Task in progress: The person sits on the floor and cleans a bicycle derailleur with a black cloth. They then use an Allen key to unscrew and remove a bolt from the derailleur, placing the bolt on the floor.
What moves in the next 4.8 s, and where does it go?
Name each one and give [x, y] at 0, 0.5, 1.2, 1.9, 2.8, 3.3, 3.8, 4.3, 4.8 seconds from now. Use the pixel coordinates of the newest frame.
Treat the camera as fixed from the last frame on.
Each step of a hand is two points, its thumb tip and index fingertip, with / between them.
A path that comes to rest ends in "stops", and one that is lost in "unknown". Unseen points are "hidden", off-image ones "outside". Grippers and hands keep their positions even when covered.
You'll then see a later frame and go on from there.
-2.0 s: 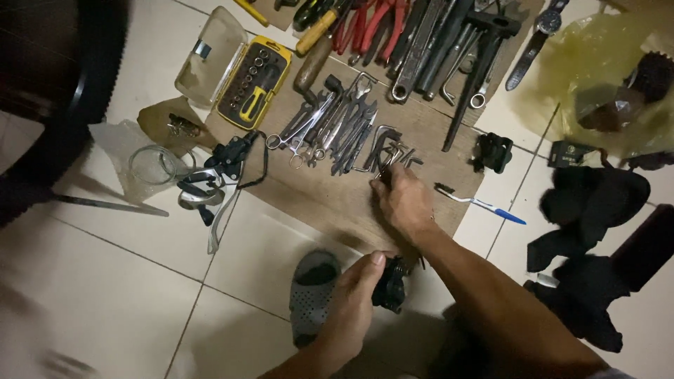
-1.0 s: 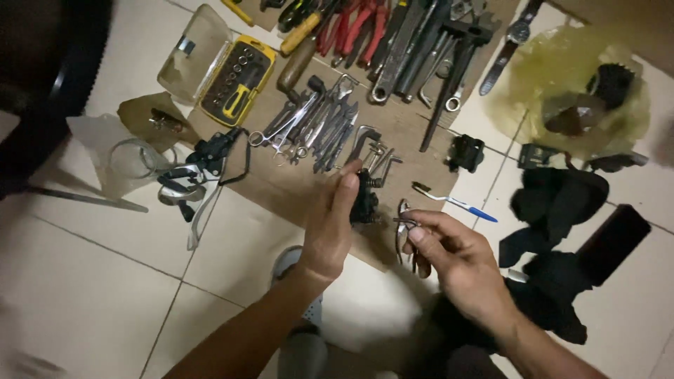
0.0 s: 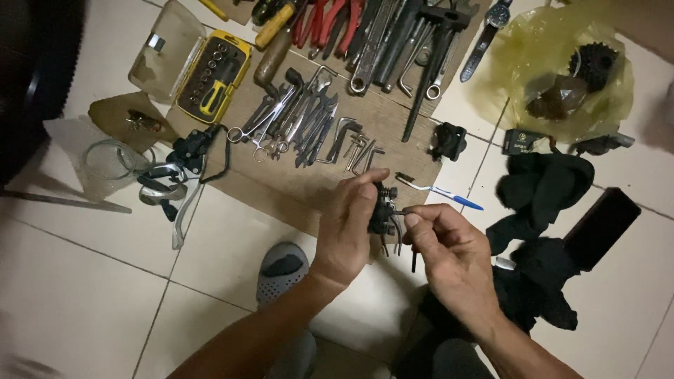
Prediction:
black bicycle derailleur: [382, 210] [381, 213] [376, 216] [387, 222] [367, 223] [366, 228] [365, 231] [370, 234] [369, 236]
dark Allen key: [413, 232] [415, 235] [409, 237] [408, 227] [401, 249] [402, 256] [401, 259] stops
crumpled black cloth: [535, 282] [535, 282] [535, 282] [535, 282] [535, 282] [535, 282] [535, 282] [554, 284] [531, 294]
left hand: [368, 191]/[386, 175] [366, 189]/[391, 181] [365, 204]/[381, 181] [379, 196]/[387, 183] [398, 218]/[385, 200] [395, 221]/[385, 198] [392, 225]/[383, 202] [395, 228]/[386, 204] [387, 232]/[386, 209]
right hand: [412, 223]/[402, 219] [412, 228]/[404, 225] [406, 231]/[396, 226] [414, 227]/[409, 227] [408, 235]/[408, 236] [525, 210]/[554, 212] [503, 286]/[521, 272] [525, 288]/[520, 286] [543, 222]/[570, 219]

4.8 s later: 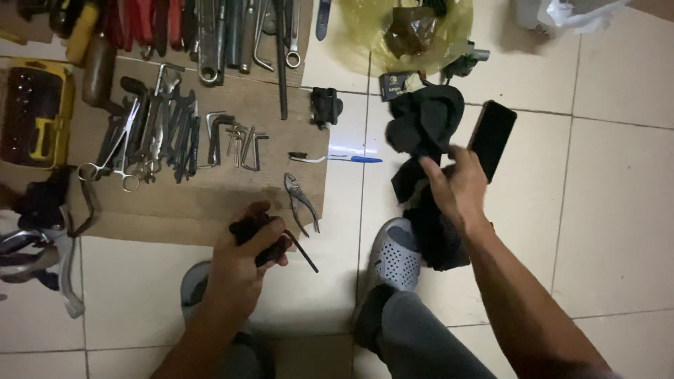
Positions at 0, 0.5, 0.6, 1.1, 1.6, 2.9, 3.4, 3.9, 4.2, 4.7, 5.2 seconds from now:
black bicycle derailleur: [260, 238] [261, 234] [265, 234] [276, 227] [291, 238] [294, 243] [288, 238] [266, 252] [267, 247] [271, 258] [264, 265]
ragged black cloth: [424, 128] [429, 163] [430, 184] [342, 208] [343, 217] [323, 227] [327, 222] [327, 231] [318, 226] [311, 226] [296, 227]
left hand: [275, 228]/[272, 204] [278, 224]/[272, 198] [286, 224]/[278, 198] [315, 219]/[288, 196] [272, 210]/[277, 199] [277, 209]/[292, 198] [261, 209]/[290, 212] [235, 224]/[253, 241] [237, 216]/[261, 230] [249, 222]/[274, 238] [256, 219]/[281, 243]
right hand: [428, 163]/[449, 152] [484, 171]/[477, 162] [490, 185]/[478, 179] [325, 258]/[332, 259] [319, 239]/[315, 238] [312, 218]/[318, 250] [301, 223]/[305, 245] [262, 239]/[266, 254] [266, 231]/[272, 253] [268, 242]/[282, 259] [279, 257]/[271, 252]

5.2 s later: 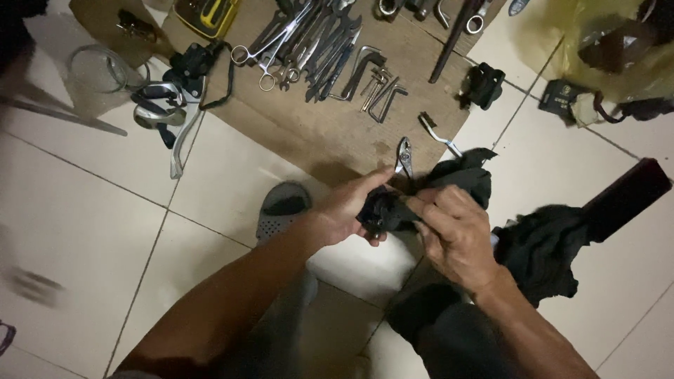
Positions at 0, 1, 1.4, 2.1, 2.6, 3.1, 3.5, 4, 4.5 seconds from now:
black bicycle derailleur: [375, 211] [369, 189] [379, 199] [386, 199] [389, 201] [389, 200] [390, 197] [387, 202] [382, 211]
left hand: [392, 163]/[397, 198] [391, 183]/[390, 171] [382, 162]/[392, 170] [400, 167]/[399, 166] [400, 164]/[398, 165] [400, 163]/[396, 169] [403, 168]/[397, 165] [400, 172]/[404, 174] [405, 177]/[405, 198]
right hand: [408, 213]/[402, 205] [430, 216]/[430, 209] [422, 209]/[421, 202] [422, 204]/[420, 198] [424, 203]/[423, 197] [422, 205]/[423, 197] [420, 208]/[416, 202] [420, 215]/[417, 215] [419, 222]/[416, 221]

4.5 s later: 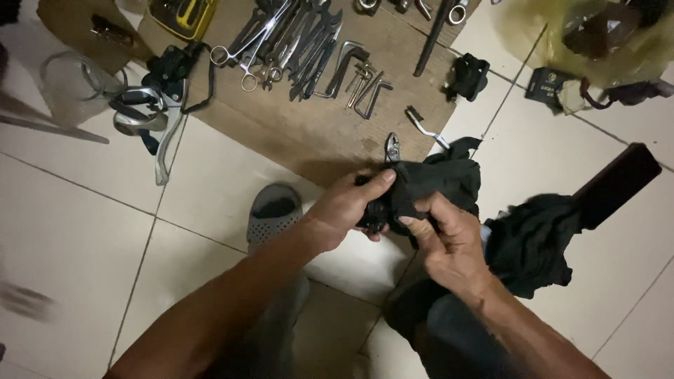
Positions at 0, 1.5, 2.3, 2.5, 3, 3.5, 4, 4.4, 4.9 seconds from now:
black bicycle derailleur: [372, 208] [332, 187] [352, 181] [366, 173] [379, 181] [377, 177] [369, 179] [374, 186] [357, 170]
dark Allen key: hidden [371, 178] [391, 178] [408, 180] [413, 154] [401, 177] [406, 182] [403, 173] [391, 192]
ragged black cloth: [434, 187] [539, 183] [522, 148] stops
left hand: [392, 173]/[394, 194] [330, 208]/[357, 172] [381, 165]/[375, 166] [397, 168]/[384, 154] [382, 132]/[395, 158] [360, 130]/[388, 153] [361, 120]/[398, 152] [380, 127]/[397, 165] [350, 122]/[381, 148]
right hand: [408, 218]/[405, 216] [645, 174]/[651, 169] [461, 168]/[473, 159] [415, 180]/[406, 199] [404, 164]/[414, 152] [407, 204]/[406, 184] [423, 198]/[423, 186] [412, 145]/[415, 127] [399, 234]/[400, 220]

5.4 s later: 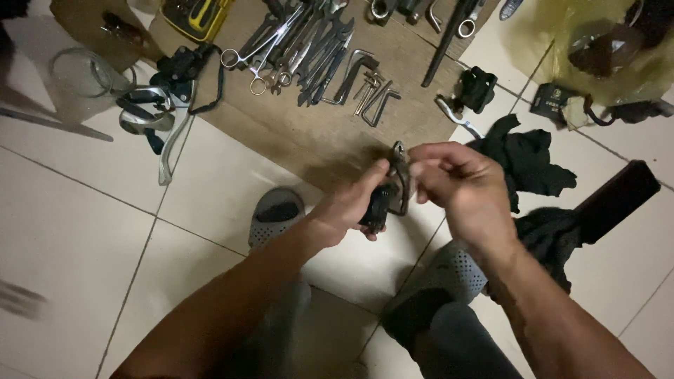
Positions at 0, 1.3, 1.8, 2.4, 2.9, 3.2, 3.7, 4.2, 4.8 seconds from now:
black bicycle derailleur: [377, 205] [406, 126] [440, 140] [432, 155] [413, 149] [411, 154] [399, 152] [392, 145] [382, 145]
dark Allen key: [404, 189] [443, 140] [478, 151] [480, 145] [454, 175] [448, 166] [445, 147] [430, 162] [426, 153]
left hand: [392, 156]/[394, 188] [400, 70]/[422, 95] [446, 65]/[466, 86] [457, 98]/[458, 94] [417, 95]/[438, 104] [428, 90]/[443, 109] [411, 101]/[412, 120] [409, 84]/[417, 99] [387, 100]/[402, 110]
right hand: [410, 170]/[412, 156] [418, 184]/[421, 174] [474, 175]/[478, 158] [516, 110]/[523, 88] [441, 223]/[440, 213] [446, 193]/[450, 180] [455, 137]/[462, 119] [429, 194]/[435, 176] [427, 162]/[434, 148]

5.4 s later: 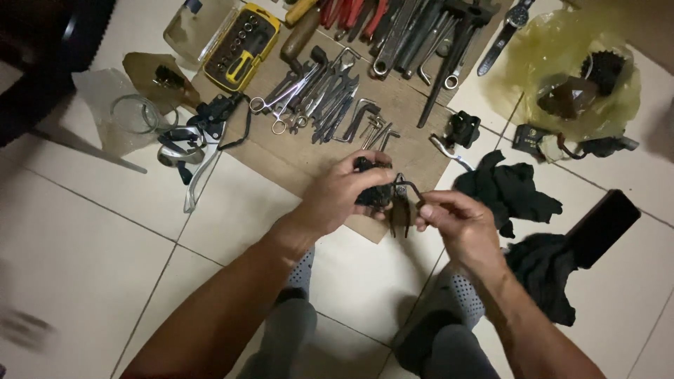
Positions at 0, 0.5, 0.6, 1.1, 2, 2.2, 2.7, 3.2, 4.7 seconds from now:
black bicycle derailleur: [374, 185] [375, 189] [377, 191] [375, 193] [344, 197] [342, 199] [341, 200] [346, 199] [368, 200]
dark Allen key: [414, 189] [418, 174] [417, 163] [405, 213] hidden hidden [390, 237] [399, 235] [405, 245]
small metal bolt: hidden hidden hidden [393, 197] [369, 209] [374, 211] [378, 211] [377, 209] hidden
left hand: [395, 170]/[391, 158] [396, 176]/[392, 164] [395, 181]/[393, 168] [393, 181]/[390, 171] [355, 195]/[356, 179] [356, 181]/[352, 175] [354, 183]/[352, 176] [358, 184]/[358, 173] [378, 181]/[384, 172]
right hand: [423, 212]/[425, 196] [430, 172]/[430, 157] [425, 167]/[425, 152] [393, 196]/[399, 180] [370, 216]/[369, 208] [374, 216]/[371, 208] [383, 217]/[383, 207] [388, 226]/[391, 217] [387, 210]/[389, 197]

